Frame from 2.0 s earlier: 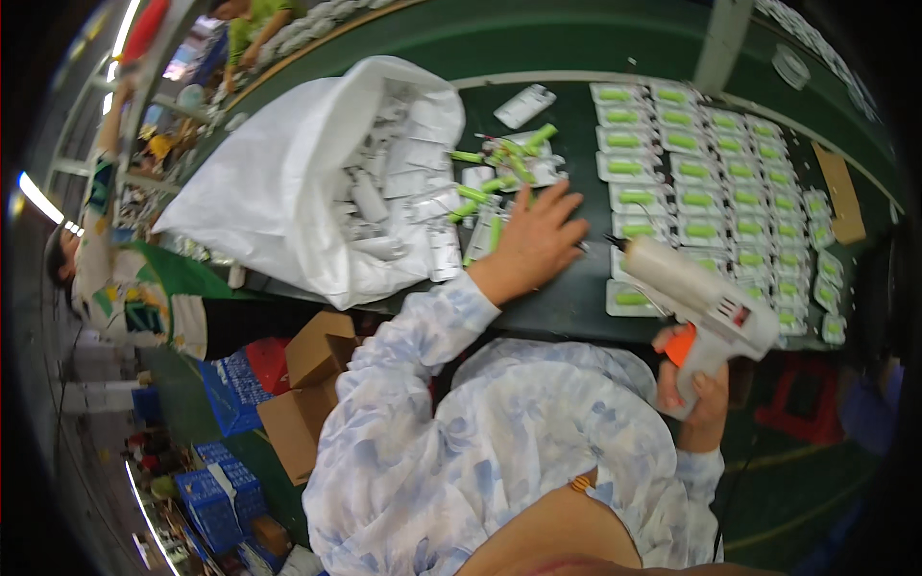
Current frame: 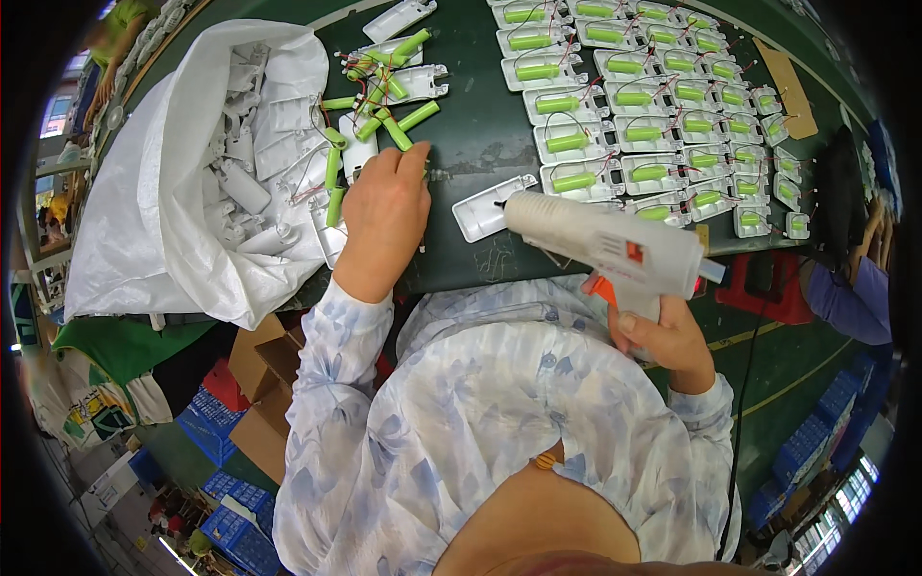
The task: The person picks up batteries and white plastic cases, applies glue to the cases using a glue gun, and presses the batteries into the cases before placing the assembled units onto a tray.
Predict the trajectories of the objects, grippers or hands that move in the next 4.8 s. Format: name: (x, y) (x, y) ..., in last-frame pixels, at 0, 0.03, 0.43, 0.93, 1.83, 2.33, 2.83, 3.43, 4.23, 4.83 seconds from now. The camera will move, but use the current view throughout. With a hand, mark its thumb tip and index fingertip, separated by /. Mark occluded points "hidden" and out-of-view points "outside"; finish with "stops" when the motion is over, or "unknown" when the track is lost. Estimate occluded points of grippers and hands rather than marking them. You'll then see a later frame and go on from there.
white hot glue gun: (622, 252) (616, 256) (602, 266) (608, 262) (620, 263) (618, 255) (621, 246) (625, 205) (644, 164) (647, 145)
white plastic case: (490, 207) (490, 207) (490, 207) (490, 207) (490, 207) (490, 207) (498, 199) (465, 133) (479, 141) (479, 141)
green battery with wires: hidden hidden (433, 168) (452, 182) (487, 209) (487, 209) (490, 202) (458, 135) (474, 144) (474, 144)
left hand: (416, 177)/(421, 144) (414, 176)/(422, 142) (433, 183)/(423, 177) (439, 163)/(442, 156) (468, 192)/(470, 179) (479, 245)/(458, 192) (486, 233)/(468, 193) (450, 188)/(431, 152) (415, 281)/(403, 270) (148, 325)/(138, 317)
right hand: (622, 319)/(606, 261) (618, 324)/(604, 264) (602, 332)/(594, 273) (606, 322)/(595, 294) (611, 329)/(605, 273) (614, 316)/(599, 296) (615, 312)/(600, 275) (629, 274)/(589, 237) (657, 249)/(622, 198) (650, 219)/(623, 184)

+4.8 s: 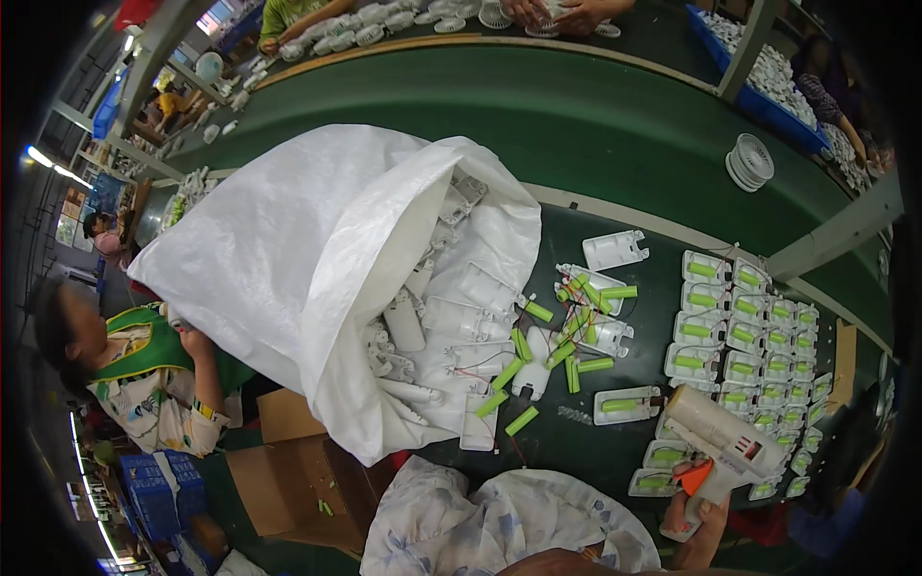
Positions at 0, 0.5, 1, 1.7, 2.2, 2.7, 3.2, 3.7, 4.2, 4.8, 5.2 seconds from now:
white hot glue gun: (728, 446) (701, 467) (705, 472) (707, 474) (711, 459) (711, 458) (717, 454) (724, 448) (726, 450) (721, 440) (717, 434)
white plastic case: (625, 405) (625, 405) (625, 405) (625, 405) (625, 405) (625, 405) (633, 405) (668, 231) (653, 249) stops
green battery with wires: (619, 405) (619, 405) (619, 405) (619, 405) (619, 405) (619, 405) (625, 405) (659, 234) (644, 251) (653, 255) (653, 255)
white plastic case: (615, 249) (615, 249) (615, 249) (615, 249) (615, 249) (615, 249) (615, 249) (615, 249) (615, 249) (602, 295) (621, 285)
left hand: (203, 319)/(197, 304) (321, 347)/(326, 334) (503, 459)/(494, 453) (572, 287)/(581, 274) (471, 360)/(478, 339) (612, 407)/(618, 383) (601, 411)/(611, 379) (645, 250)/(632, 216) (625, 259)/(621, 230) (581, 271)/(591, 263) (600, 267)/(604, 258)
right hand: (703, 504)/(697, 463) (670, 520)/(667, 470) (673, 524)/(671, 482) (675, 529)/(668, 482) (677, 515)/(679, 463) (680, 512)/(686, 467) (683, 507)/(683, 464) (690, 506)/(690, 455) (691, 508)/(688, 457) (688, 499)/(687, 447) (687, 494)/(683, 442)

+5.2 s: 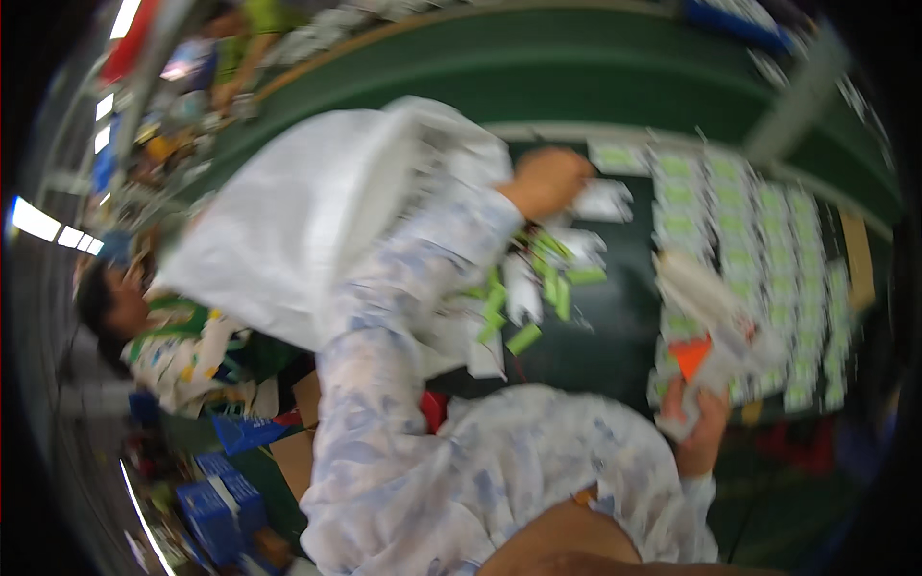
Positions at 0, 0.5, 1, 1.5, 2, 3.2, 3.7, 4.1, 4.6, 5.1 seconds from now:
white hot glue gun: (723, 324) (726, 328) (727, 330) (738, 318) (749, 276) (722, 209) (682, 207) (677, 206) (689, 212) (697, 225)
white plastic case: (601, 200) (623, 198) (613, 189) stops
white plastic case: (578, 248) (578, 248) (582, 252) (625, 225) (624, 219) (615, 217) stops
green battery with wires: hidden hidden hidden hidden hidden (534, 161) (553, 175) (560, 172) (560, 175) (584, 180)
left hand: (580, 189)/(582, 182) (606, 217)/(602, 206) (569, 234)/(577, 227) (622, 205)/(621, 199) (608, 200)/(607, 191) (539, 155)/(532, 157) (557, 176)/(560, 152) (560, 177)/(560, 165) (573, 167)/(575, 164) (623, 189)/(625, 184)
right hand: (705, 388)/(693, 341) (708, 396)/(701, 344) (705, 391)/(694, 339) (713, 386)/(700, 335) (741, 339)/(720, 285) (714, 267)/(698, 249) (675, 262)/(661, 254) (668, 260)/(660, 259) (676, 267)/(667, 262) (685, 283)/(672, 264)

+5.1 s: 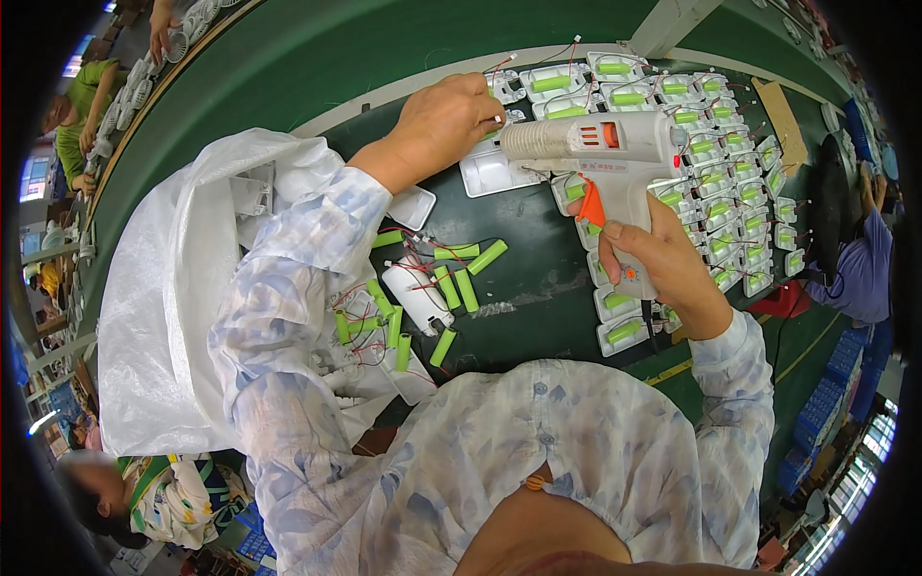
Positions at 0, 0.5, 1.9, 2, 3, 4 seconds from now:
white hot glue gun: (605, 151) (606, 140) (606, 184) (605, 183) (625, 201) (623, 195)
green battery with wires: (439, 141) (475, 140) stops
green battery with wires: (457, 252) (457, 252) (389, 136) (388, 136) (498, 168) (494, 177)
left hand: (493, 126)/(493, 119) (473, 168)/(466, 158) (382, 134)/(375, 113) (382, 134)/(373, 111) (494, 159)/(508, 151) (449, 249)/(443, 238)
right hand: (610, 228)/(584, 204) (607, 214)/(586, 201) (612, 257)/(592, 244) (611, 257)/(591, 245) (626, 273)/(603, 249) (620, 269)/(602, 261)

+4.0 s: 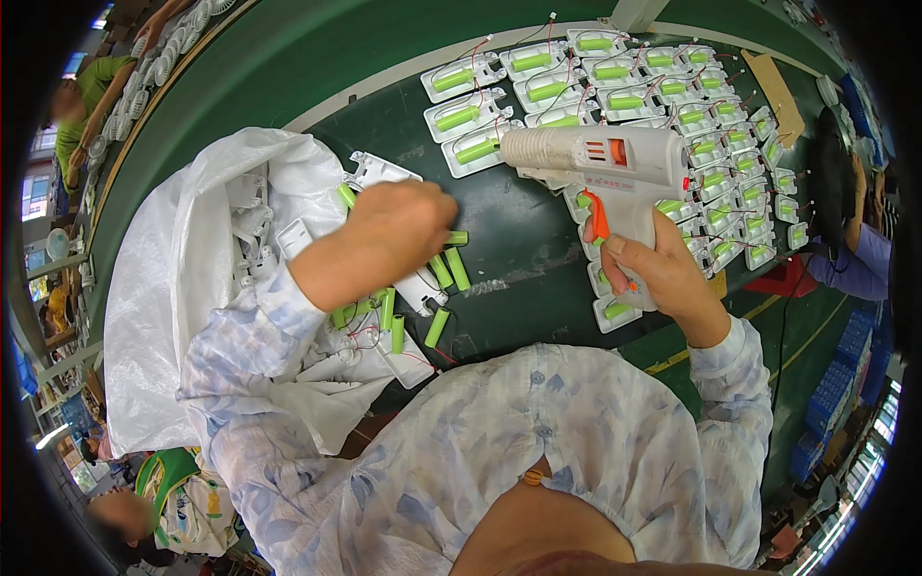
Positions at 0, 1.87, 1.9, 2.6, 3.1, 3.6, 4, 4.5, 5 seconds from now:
white hot glue gun: (609, 164) (608, 194) (613, 197) (612, 198) (602, 202) (623, 202) (628, 213) (629, 203) (624, 205)
green battery with wires: (454, 238) (454, 232) (458, 231) (368, 157) hidden hidden hidden (492, 183) (492, 183)
left hand: (439, 229)/(433, 219) (436, 235)/(446, 226) (440, 237)/(451, 226) (367, 162)/(356, 159) (388, 153)/(392, 143) (477, 165)/(477, 156) (509, 176)/(512, 166) (478, 158)/(485, 146) (394, 194)/(394, 186)
right hand: (610, 239)/(593, 232) (621, 271)/(593, 246) (624, 271)/(598, 243) (623, 272)/(599, 248) (610, 274)/(595, 263) (626, 275)/(606, 247) (628, 286)/(606, 263) (624, 276)/(605, 249) (620, 279)/(605, 268)

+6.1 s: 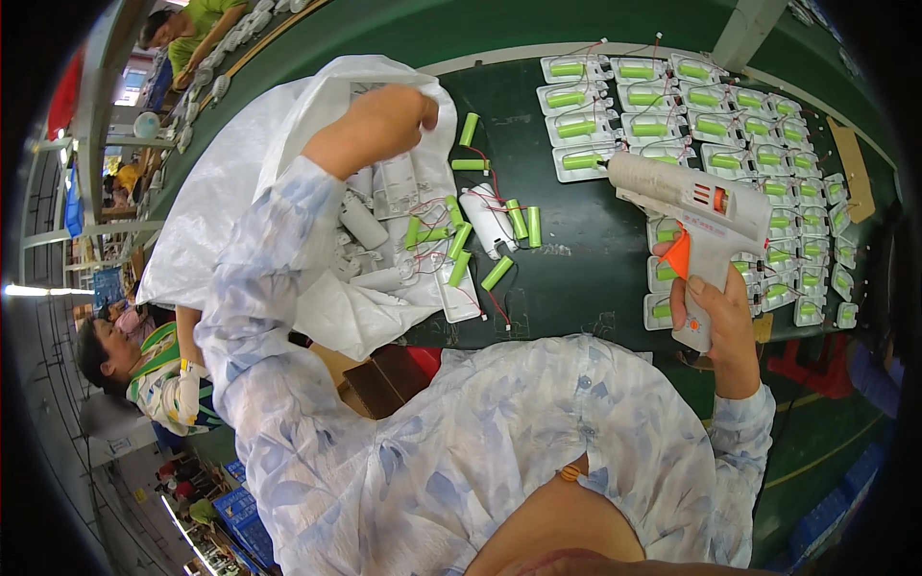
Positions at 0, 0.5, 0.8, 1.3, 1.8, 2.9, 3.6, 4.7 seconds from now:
white hot glue gun: (700, 209) (701, 210) (700, 208) (713, 208) (724, 217) (723, 235) (680, 245) (692, 263)
green battery with wires: (468, 128) (468, 128) (468, 128) (468, 128) (468, 128) hidden (509, 122) (599, 200)
white plastic case: hidden hidden hidden (511, 198) (602, 205) (596, 200) stops
white plastic case: hidden hidden hidden (497, 223) (598, 248) (602, 237) stops
left hand: (409, 130)/(427, 122) (380, 212)/(392, 186) (386, 224)/(395, 195) (477, 235)/(477, 191) (581, 249)/(604, 222) (530, 149)/(532, 137) (496, 119)/(497, 109) (600, 185)/(605, 181)
right hand: (695, 281)/(673, 246) (695, 285)/(674, 247) (695, 281)/(675, 242) (701, 281)/(677, 245) (707, 287)/(688, 247) (710, 303)/(691, 267) (671, 313)/(657, 293) (677, 326)/(666, 296)

